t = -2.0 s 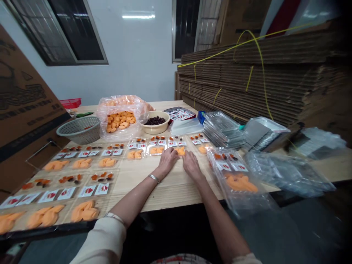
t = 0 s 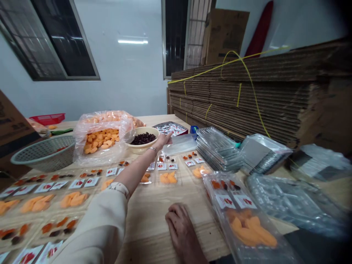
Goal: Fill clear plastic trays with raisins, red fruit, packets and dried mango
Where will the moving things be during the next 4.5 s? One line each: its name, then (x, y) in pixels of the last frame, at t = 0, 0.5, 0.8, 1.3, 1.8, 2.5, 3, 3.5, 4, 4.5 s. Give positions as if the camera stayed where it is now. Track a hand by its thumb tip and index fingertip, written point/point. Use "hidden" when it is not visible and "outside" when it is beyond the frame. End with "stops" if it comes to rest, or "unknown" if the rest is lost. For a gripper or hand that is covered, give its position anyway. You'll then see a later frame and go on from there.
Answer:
clear tray filled with mango, raisins and packets: (167, 170) (167, 170) (167, 170) (167, 170) (167, 173) (182, 236) (178, 260) outside (179, 260) (182, 262)
clear plastic sleeve bag: (179, 142) (163, 155) (138, 183) (131, 194) (128, 195) (131, 226) (144, 230) (147, 229) (156, 224) (164, 227)
left hand: (175, 135)/(172, 141) (160, 149)/(155, 153) (148, 198)/(149, 198) (107, 209)/(116, 202) (108, 208)/(117, 199) (133, 228)/(142, 222) (134, 219)/(143, 213) (136, 218)/(143, 213) (147, 214)/(151, 214) (156, 214)/(158, 211)
right hand: (170, 219)/(164, 225) (170, 205)/(169, 198) (148, 196)/(151, 189) (161, 204)/(159, 195) (165, 198)/(163, 197) (199, 259)/(214, 235) outside outside outside outside

